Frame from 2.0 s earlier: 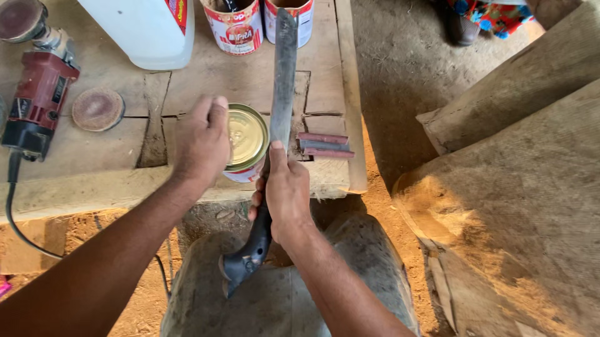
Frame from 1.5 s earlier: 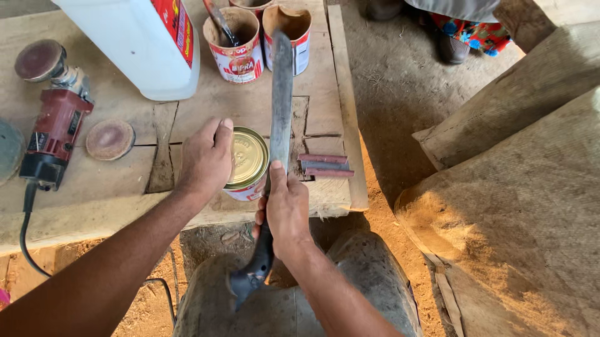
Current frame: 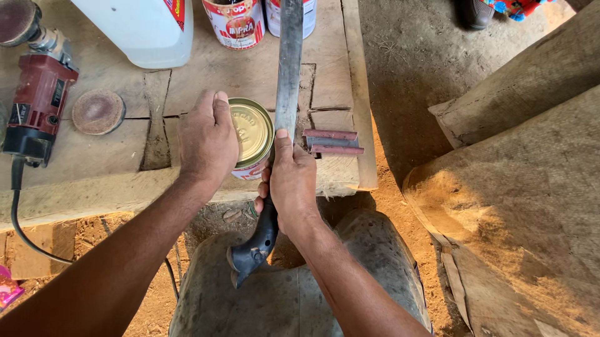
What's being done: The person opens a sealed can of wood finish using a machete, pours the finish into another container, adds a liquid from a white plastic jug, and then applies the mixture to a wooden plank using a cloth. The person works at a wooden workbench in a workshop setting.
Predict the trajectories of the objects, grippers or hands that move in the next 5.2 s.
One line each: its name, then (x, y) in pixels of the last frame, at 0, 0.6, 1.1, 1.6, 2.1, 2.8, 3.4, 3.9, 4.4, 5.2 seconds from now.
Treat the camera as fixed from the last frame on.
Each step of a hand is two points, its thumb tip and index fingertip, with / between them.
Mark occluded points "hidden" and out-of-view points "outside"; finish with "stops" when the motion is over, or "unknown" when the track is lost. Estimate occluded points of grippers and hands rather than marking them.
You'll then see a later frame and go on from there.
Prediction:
machete with black handle: (283, 136) (286, 137) (284, 134) (284, 137) (284, 151) (286, 150) (288, 149) (290, 151) (290, 146) (352, 204)
red and white can with gold lid: (246, 139) (248, 141) (246, 140) (243, 145) (245, 147) (247, 149) (250, 152) (251, 155) (253, 155) (222, 127)
left hand: (222, 95)/(224, 108) (227, 96)/(227, 111) (227, 96)/(226, 114) (229, 98)/(226, 115) (220, 107)/(223, 127) (226, 104)/(228, 122) (230, 109)/(232, 125) (235, 109)/(234, 130) (239, 106)/(233, 122) (226, 131)/(209, 78)
right hand: (284, 131)/(273, 163) (285, 131)/(274, 164) (285, 128)/(272, 161) (285, 134)/(272, 165) (285, 143)/(273, 169) (288, 139)/(273, 169) (286, 144)/(273, 176) (291, 141)/(274, 167) (290, 142)/(278, 172) (329, 226)/(332, 224)

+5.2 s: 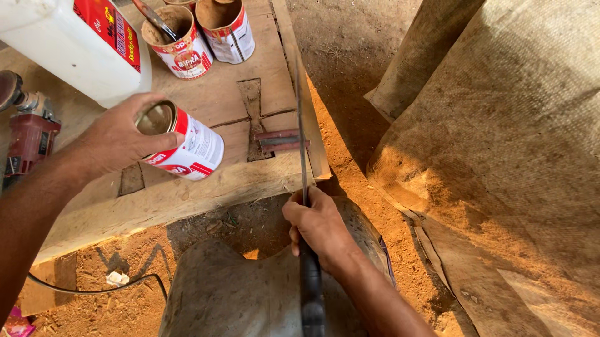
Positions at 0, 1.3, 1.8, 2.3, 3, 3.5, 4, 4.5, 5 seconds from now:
machete with black handle: (305, 185) (226, 153) (219, 148) (219, 142) (219, 138) (218, 136) (224, 140) stops
red and white can with gold lid: (181, 140) (189, 151) (187, 151) (189, 149) (191, 148) (191, 148) (196, 150) (199, 153) (200, 154)
left hand: (182, 142)/(164, 102) (150, 121)/(166, 137) (151, 116)/(169, 136) (156, 117)/(170, 135) (154, 115)/(165, 130) (154, 115)/(170, 135) (161, 116)/(176, 134) (168, 118)/(187, 134) (168, 114)/(179, 138)
right hand: (287, 208)/(291, 206) (227, 144)/(223, 164) (216, 141)/(211, 164) (221, 132)/(210, 155) (215, 130)/(212, 160) (215, 129)/(209, 158) (221, 132)/(214, 160) (227, 132)/(221, 160) (222, 132)/(223, 161)

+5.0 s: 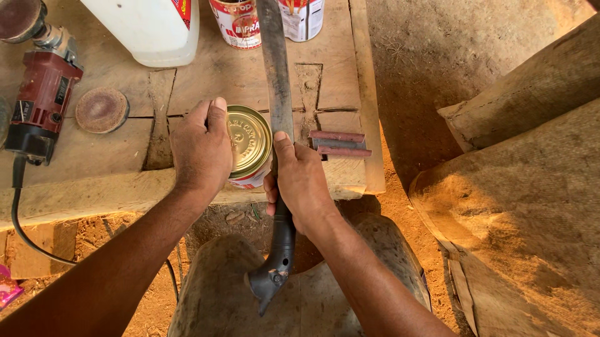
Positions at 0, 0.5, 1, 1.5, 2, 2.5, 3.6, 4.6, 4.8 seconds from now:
machete with black handle: (282, 140) (282, 138) (289, 148) (286, 152) (285, 149) (282, 145) (281, 143) (280, 148) (283, 151)
left hand: (220, 95)/(223, 124) (220, 99)/(225, 120) (206, 116)/(222, 132) (208, 111)/(222, 129) (205, 113)/(218, 131) (207, 110)/(220, 125) (206, 107)/(219, 124) (216, 104)/(225, 126) (215, 98)/(211, 107)
right hand: (279, 131)/(272, 164) (280, 128)/(270, 163) (285, 144)/(279, 172) (284, 142)/(276, 175) (278, 142)/(277, 176) (275, 142)/(275, 174) (275, 139)/(274, 172) (275, 139)/(267, 169) (275, 148)/(274, 172)

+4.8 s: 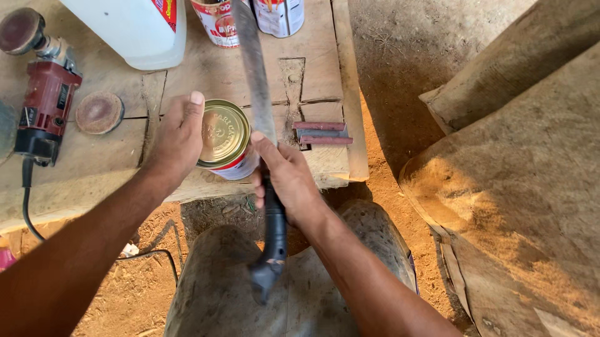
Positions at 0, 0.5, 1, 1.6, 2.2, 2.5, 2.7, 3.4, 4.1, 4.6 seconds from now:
machete with black handle: (265, 140) (340, 179) (313, 182) (327, 177) (291, 201) (287, 198) (314, 159) (266, 144) (258, 141) (293, 138)
red and white can with gold lid: (226, 139) (214, 130) (211, 129) (206, 126) (211, 119) (208, 119) (213, 120) (223, 124) (223, 123) (228, 125)
left hand: (200, 94)/(200, 104) (212, 171)/(178, 84) (210, 161)/(181, 83) (200, 168)/(177, 79) (206, 154)/(176, 78) (204, 155)/(189, 70) (220, 142)/(178, 82) (193, 88)/(200, 91) (195, 90)/(202, 92) (229, 149)/(204, 86)
right hand: (257, 138)/(259, 162) (329, 194)/(328, 188) (298, 197)/(303, 175) (312, 195)/(313, 173) (317, 202)/(314, 173) (285, 214)/(293, 199) (306, 173)/(317, 186) (265, 132)/(258, 155) (255, 132)/(246, 151) (289, 141)/(283, 149)

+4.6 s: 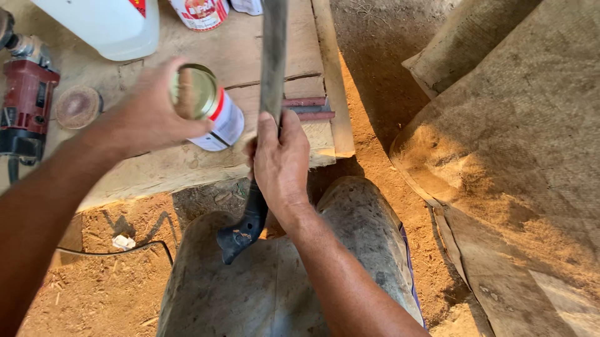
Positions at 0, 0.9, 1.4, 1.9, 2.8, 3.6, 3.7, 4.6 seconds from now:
machete with black handle: (270, 112) (248, 108) (246, 114) (244, 117) (241, 115) (243, 115) (242, 110) (245, 104)
left hand: (209, 131)/(178, 68) (222, 127)/(179, 61) (187, 83)/(174, 78) (168, 75)/(185, 95) (167, 75)/(182, 96) (168, 73)/(182, 96) stops
right hand: (266, 115)/(261, 124) (244, 108)/(242, 132) (244, 111)/(239, 136) (237, 111)/(232, 136) (233, 112)/(232, 136) (240, 111)/(234, 136) (243, 105)/(234, 132) (239, 97)/(238, 128)

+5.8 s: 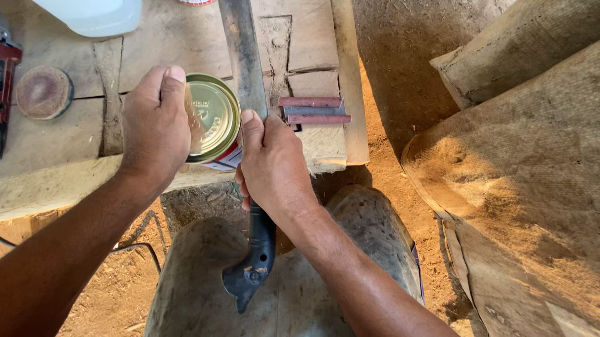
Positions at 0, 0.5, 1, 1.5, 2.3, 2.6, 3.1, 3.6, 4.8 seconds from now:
machete with black handle: (254, 114) (249, 110) (251, 105) (258, 119) (261, 113) (257, 107) (254, 115) (260, 113) (264, 93)
red and white can with gold lid: (208, 123) (205, 116) (205, 112) (209, 111) (213, 110) (210, 105) (205, 103) (214, 109) (218, 96)
left hand: (175, 69)/(187, 96) (176, 62)/(187, 81) (175, 55)/(184, 75) (160, 59)/(182, 86) (174, 60)/(190, 87) (175, 57)/(191, 83) (169, 53)/(184, 84) (185, 55)/(190, 86) (178, 41)/(195, 72)
right hand: (244, 114)/(242, 148) (239, 110)/(239, 144) (246, 108)/(240, 138) (251, 110)/(243, 145) (253, 105)/(246, 142) (248, 109)/(247, 142) (252, 108)/(243, 141) (251, 109)/(251, 141) (257, 87)/(252, 123)

